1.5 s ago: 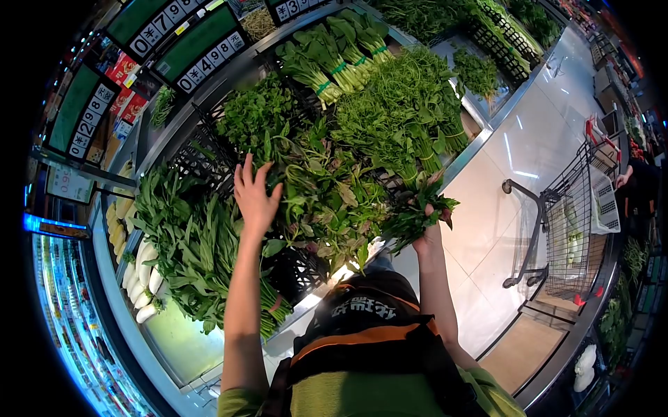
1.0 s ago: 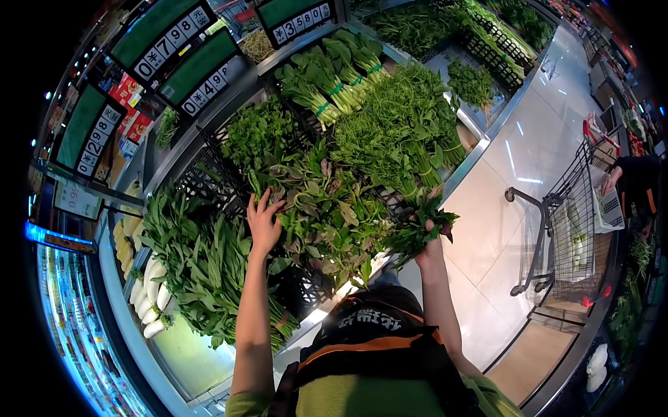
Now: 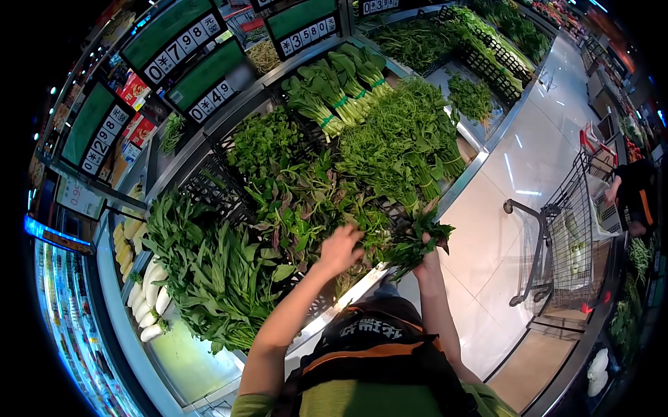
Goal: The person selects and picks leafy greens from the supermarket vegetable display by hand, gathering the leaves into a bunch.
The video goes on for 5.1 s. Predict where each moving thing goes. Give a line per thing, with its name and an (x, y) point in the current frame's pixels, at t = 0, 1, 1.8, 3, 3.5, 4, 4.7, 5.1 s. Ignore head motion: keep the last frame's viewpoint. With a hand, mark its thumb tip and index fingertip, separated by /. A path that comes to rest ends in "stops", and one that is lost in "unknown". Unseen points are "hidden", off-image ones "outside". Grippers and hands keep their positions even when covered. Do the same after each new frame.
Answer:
bunch of green and purple amaranth leaves: (420, 241) (420, 242) (364, 220) (403, 220) (403, 218) (384, 232) (335, 234) (322, 245)
left hand: (360, 253)/(361, 233) (292, 188)/(287, 185) (336, 223)/(338, 213) (325, 201)/(323, 187) (318, 197)/(316, 195) (250, 234)/(253, 233) (262, 270)/(264, 266) (289, 255)/(290, 250)
right hand: (424, 233)/(416, 226) (424, 233)/(415, 227) (356, 226)/(353, 217) (393, 235)/(397, 226) (394, 232)/(394, 221) (379, 217)/(380, 205) (318, 220)/(318, 204) (311, 240)/(303, 227)

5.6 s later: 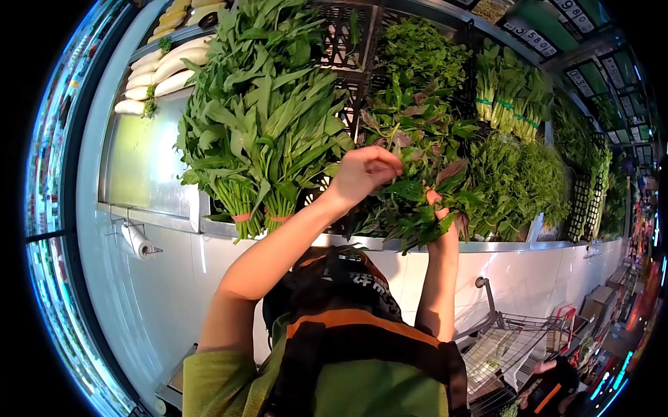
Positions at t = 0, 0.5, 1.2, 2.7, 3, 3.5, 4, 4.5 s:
bunch of green and purple amaranth leaves: (430, 214) (474, 245) (466, 257) (454, 233) (461, 238) (461, 245) (478, 256) (468, 248)
leafy amaranth sprig with pale stem: hidden hidden (418, 156) (442, 181) (453, 196) (454, 188) (455, 191) (455, 202)
left hand: (393, 176)/(398, 165) (405, 146)/(410, 134) (400, 157)/(422, 149) (432, 182)/(446, 172) (448, 201)/(459, 182) (453, 194)/(451, 182) (462, 203)/(465, 185) (447, 216)/(472, 182)
right hand: (434, 194)/(423, 186) (483, 234)/(480, 226) (479, 255)/(475, 244) (455, 229)/(452, 215) (461, 231)/(459, 218) (465, 237)/(462, 219) (485, 254)/(473, 235) (468, 238)/(470, 220)

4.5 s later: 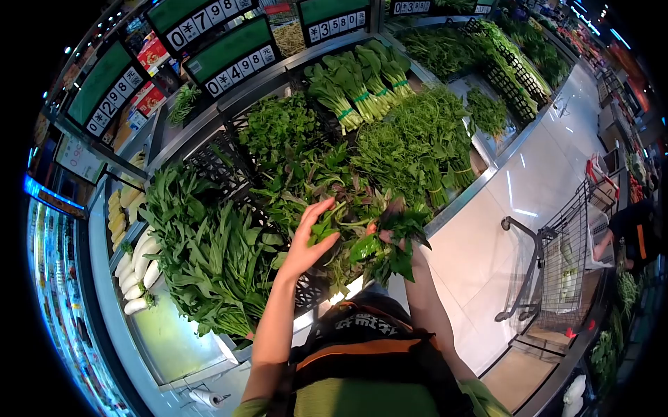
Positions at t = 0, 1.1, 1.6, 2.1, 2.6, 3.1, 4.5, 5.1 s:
bunch of green and purple amaranth leaves: (390, 240) (424, 248) (425, 256) (418, 261) (382, 260) (384, 248) (439, 238) (447, 241)
left hand: (339, 238)/(333, 200) (360, 257)/(360, 255) (361, 265)/(368, 257) (357, 251)/(357, 247) (348, 241)/(345, 235) (363, 249)/(368, 243) (356, 250)/(359, 235) (371, 258)/(371, 250)
right hand: (380, 234)/(374, 220) (433, 240)/(423, 232) (434, 248)/(425, 240) (430, 255)/(419, 247) (379, 253)/(366, 245) (382, 244)/(375, 240) (446, 225)/(442, 218) (461, 235)/(451, 224)

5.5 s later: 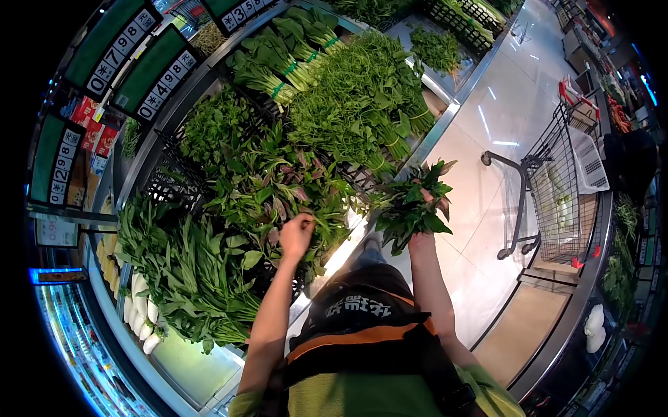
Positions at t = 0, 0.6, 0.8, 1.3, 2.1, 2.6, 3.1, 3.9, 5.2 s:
bunch of green and purple amaranth leaves: (413, 205) (396, 202) (401, 202) (389, 206) (327, 227) (401, 194) (416, 200) (360, 211) (373, 199)
leafy amaranth sprig: (322, 223) (277, 229) (274, 220) (284, 219) (289, 206) hidden hidden hidden hidden
left hand: (310, 223)/(308, 219) (277, 224)/(281, 222) (271, 222)/(276, 219) (280, 220)/(283, 214) (280, 214)/(291, 206) (286, 231)/(285, 224) (347, 216)/(348, 213) (292, 215)/(295, 213) (316, 223)/(314, 218)
right hand: (424, 194)/(416, 184) (405, 185)/(395, 175) (412, 189)/(404, 177) (397, 192)/(384, 183) (321, 221)/(316, 211) (400, 178)/(395, 162) (419, 184)/(422, 171) (359, 199)/(355, 188) (373, 198)/(365, 193)

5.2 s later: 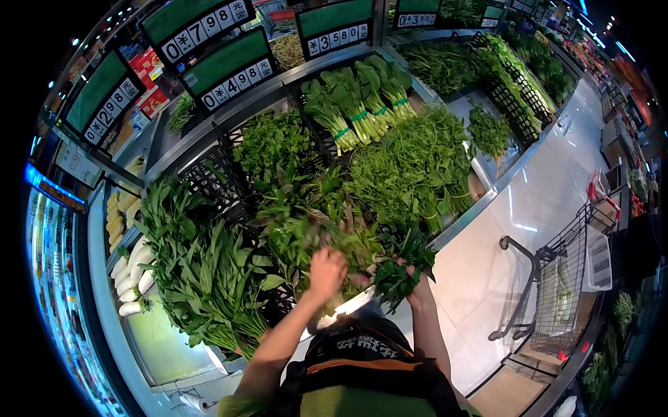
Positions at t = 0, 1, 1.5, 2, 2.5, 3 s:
bunch of green and purple amaranth leaves: (403, 266) (394, 256) (393, 254) (391, 258) (388, 260) (383, 261)
left hand: (345, 270)/(344, 265) (301, 251)/(305, 238) (298, 274)/(297, 260) (311, 288)/(303, 268) (314, 234)/(303, 234) (302, 226)/(299, 224)
right hand: (404, 265)/(397, 257) (395, 254)/(389, 249) (397, 249)/(392, 242) (400, 252)/(391, 244) (392, 258)/(388, 249) (382, 255)/(380, 246)

